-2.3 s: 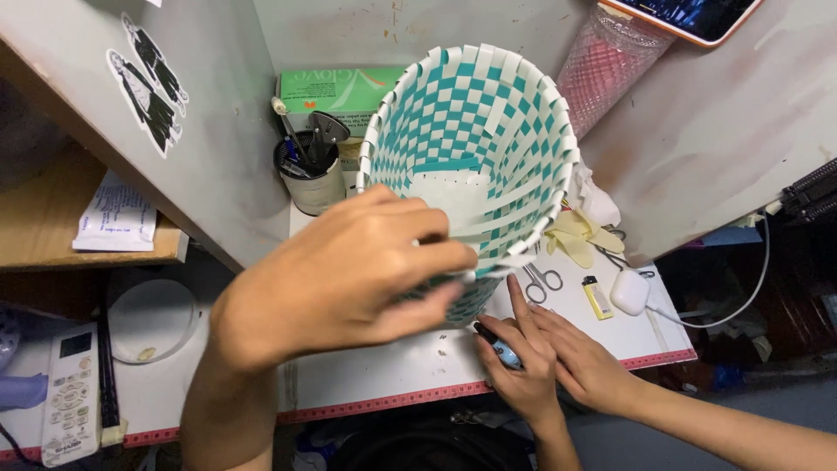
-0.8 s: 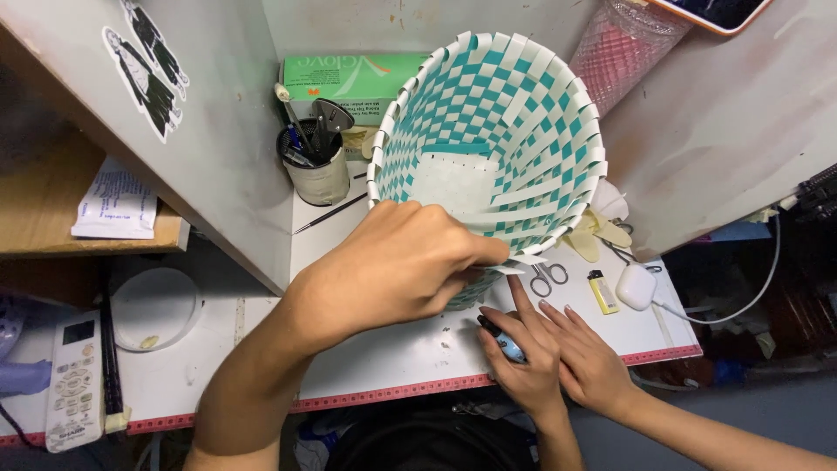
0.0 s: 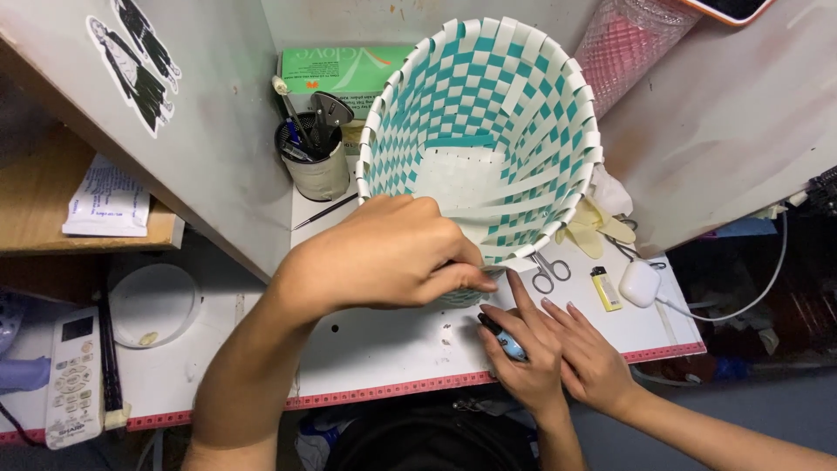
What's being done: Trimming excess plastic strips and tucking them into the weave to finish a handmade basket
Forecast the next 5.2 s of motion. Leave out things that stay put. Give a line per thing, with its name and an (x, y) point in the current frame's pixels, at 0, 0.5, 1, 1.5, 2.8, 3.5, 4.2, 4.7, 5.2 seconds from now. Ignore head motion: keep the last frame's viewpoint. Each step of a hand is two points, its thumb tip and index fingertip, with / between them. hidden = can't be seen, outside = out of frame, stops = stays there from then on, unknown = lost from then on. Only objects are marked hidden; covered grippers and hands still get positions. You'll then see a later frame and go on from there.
teal and white woven basket: (477, 157) (481, 156) (475, 155) (473, 144) (458, 138) (466, 136) (464, 131) (476, 146) (472, 144)
light blue torch lighter with cord: (505, 340) (467, 382) (469, 365) (475, 352) (479, 349) (475, 352) (486, 366) hidden hidden
left hand: (488, 277)/(462, 291) (480, 212)/(453, 222) (470, 205)/(420, 219) (386, 137)/(387, 142) (372, 113)/(361, 112) (419, 163)/(475, 147) (416, 147)/(423, 162) (388, 101)/(400, 110) (413, 87)/(419, 82)
right hand: (480, 326)/(484, 311) (441, 371)/(439, 345) (548, 354)/(532, 327) (548, 347)/(533, 321) (568, 173)/(571, 150) (562, 221)/(581, 187) (516, 367)/(504, 325) (528, 366)/(519, 309) (526, 364)/(521, 309)

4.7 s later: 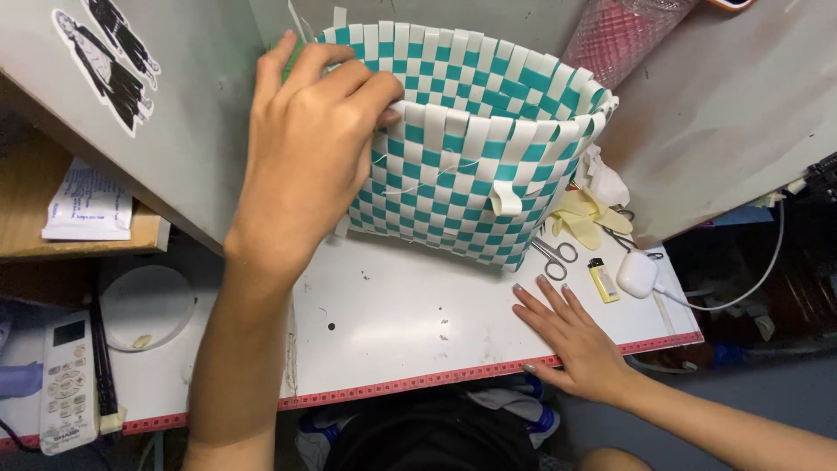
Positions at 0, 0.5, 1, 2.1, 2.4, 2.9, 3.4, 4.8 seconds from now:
teal and white woven basket: (464, 147) (461, 144) (461, 144) (452, 162) (450, 150) (424, 181) (414, 206) (398, 233)
light blue torch lighter with cord: hidden hidden hidden (534, 330) (534, 316) (510, 338) (490, 370) hidden
left hand: (372, 102)/(385, 110) (399, 86)/(405, 80) (398, 98)/(404, 104) (524, 233)/(520, 250) (521, 241)/(499, 238) (467, 313)/(467, 299) (463, 340)/(457, 327) (482, 133)/(423, 146)
right hand: (523, 364)/(513, 307) (521, 363)/(515, 308) (519, 363)/(514, 308) (510, 310)/(515, 292) (518, 295)/(521, 273) (482, 326)/(486, 323) (463, 362)/(468, 349) (506, 226)/(509, 213)

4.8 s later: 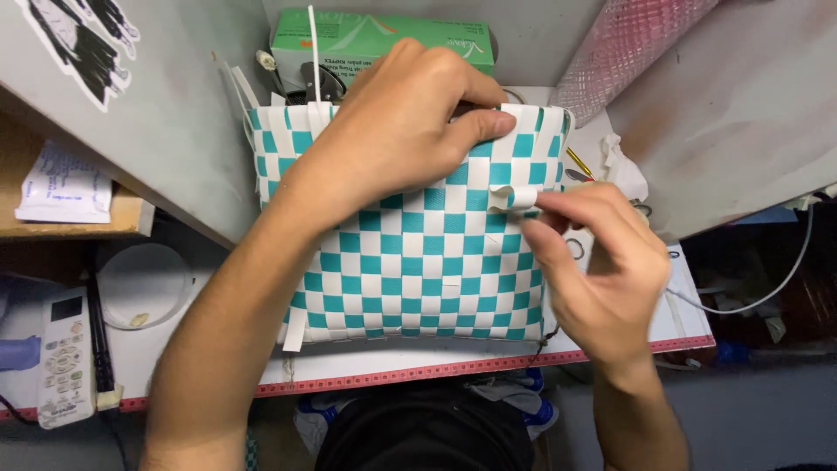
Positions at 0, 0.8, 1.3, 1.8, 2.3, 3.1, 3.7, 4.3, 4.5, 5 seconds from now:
teal and white woven basket: (412, 222) (412, 236) (415, 239) (414, 239) (415, 239) (407, 239) (411, 245) stops
left hand: (509, 115)/(445, 127) (510, 131)/(448, 148) (515, 135)/(451, 154) (514, 131)/(460, 151) (516, 131)/(459, 150) (506, 118)/(447, 140) (512, 127)/(453, 152) (522, 136)/(468, 155) (523, 135)/(473, 149) (506, 129)/(462, 139)
right hand: (532, 220)/(535, 205) (499, 173)/(514, 203) (500, 195)/(520, 226) (496, 263)/(527, 243) (512, 235)/(515, 246) (514, 327)/(525, 326) (494, 325)/(532, 312) (539, 317)/(534, 295) (531, 318)/(514, 287) (528, 286)/(497, 311)

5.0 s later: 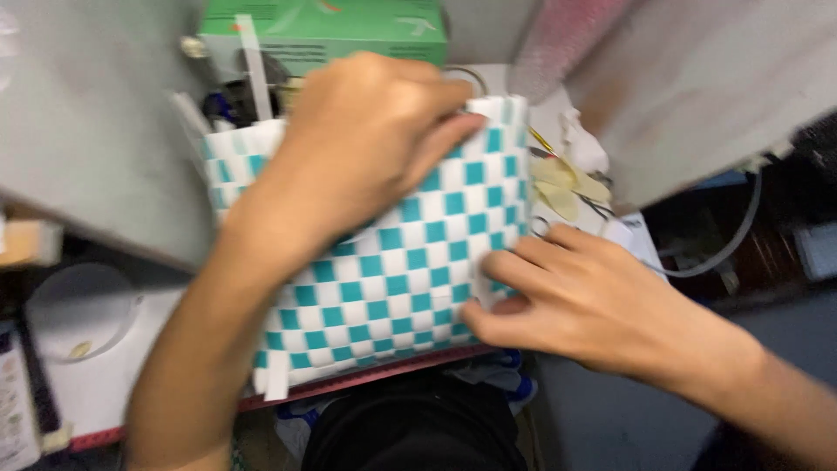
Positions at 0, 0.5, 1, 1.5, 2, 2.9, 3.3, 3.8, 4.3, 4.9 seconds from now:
teal and white woven basket: (386, 242) (277, 287) (352, 137) (378, 159) stops
steel scissors: hidden (469, 206) (520, 200) (608, 256) (549, 271) (547, 260) (525, 260) (523, 266) (521, 269) (514, 273)
left hand: (477, 119)/(432, 130) (358, 377)/(321, 329) (471, 159)/(443, 130) (495, 129)/(474, 116) (493, 123)/(485, 108) (494, 130)/(488, 111) (492, 130)/(485, 114) (491, 130)/(485, 112) (490, 132)/(481, 112) (490, 130)/(478, 113)
right hand: (505, 278)/(475, 305) (523, 230)/(518, 218) (545, 223)/(548, 209) (635, 297)/(640, 272) (599, 293)/(576, 276) (586, 274)/(562, 269) (573, 278)/(547, 270) (565, 292)/(542, 277) (562, 296)/(549, 286) (557, 288)/(543, 291)

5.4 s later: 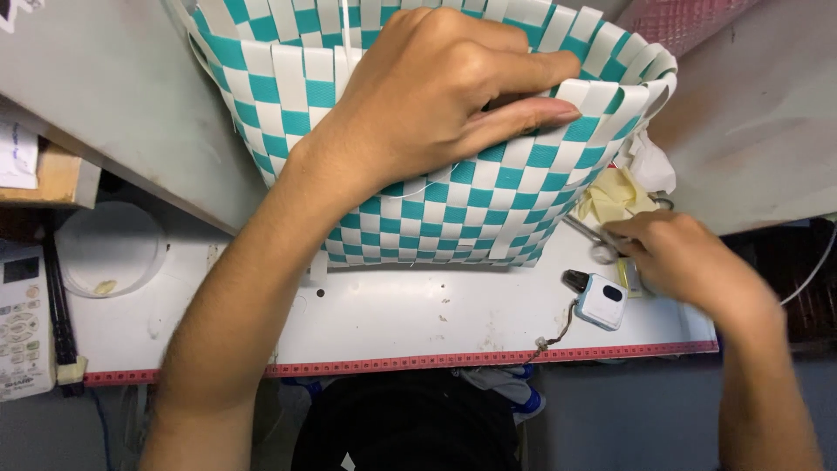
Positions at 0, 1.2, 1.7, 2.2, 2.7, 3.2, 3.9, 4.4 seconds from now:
teal and white woven basket: (432, 135) (418, 123) (416, 122) (414, 121) (405, 118) (396, 111) stops
steel scissors: (595, 237) hidden hidden hidden hidden hidden (511, 234) (511, 234)
left hand: (573, 110)/(565, 84) (572, 120)/(563, 87) (572, 121)/(556, 85) (573, 114)/(548, 98) (565, 112)/(529, 109) (552, 99)/(508, 103) (538, 87)/(498, 101) (548, 88)/(497, 102)
right hand: (626, 246)/(604, 233) (501, 237)/(501, 253) (517, 236)/(517, 236) (545, 202)/(540, 213) (537, 183)/(534, 201) (532, 161)/(530, 189) (507, 149)/(493, 178) (513, 179)/(505, 178)

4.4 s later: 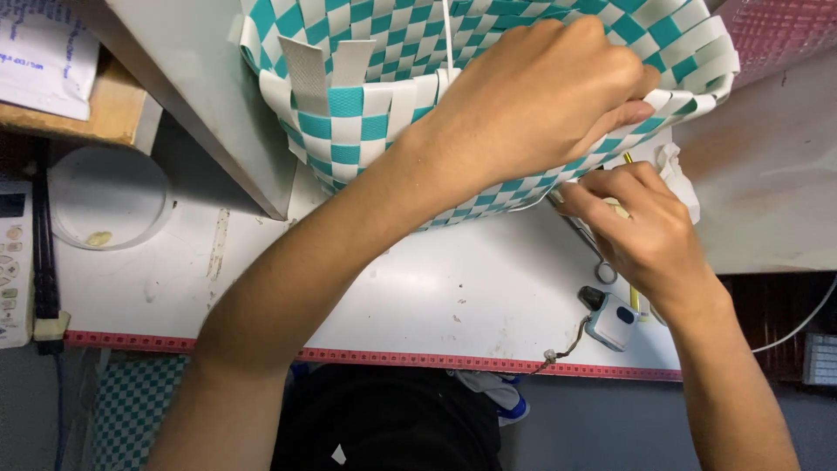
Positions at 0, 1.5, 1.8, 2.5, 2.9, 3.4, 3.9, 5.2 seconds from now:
teal and white woven basket: (473, 99) (461, 103) (457, 101) (457, 102) (466, 99) (462, 103) (468, 104) (474, 102)
left hand: (644, 101)/(586, 107) (622, 74)/(582, 81) (612, 65)/(569, 83) (622, 73)/(585, 77) (611, 81)/(581, 93) (596, 84)/(573, 111) (638, 89)/(585, 95) (657, 99)/(620, 90)
right hand: (572, 189)/(566, 187) (586, 144)/(574, 185) (569, 148)/(556, 179) (599, 147)/(556, 168) (588, 158)/(559, 180) (573, 149)/(558, 172) (554, 172)/(567, 175) (545, 187)/(544, 203)

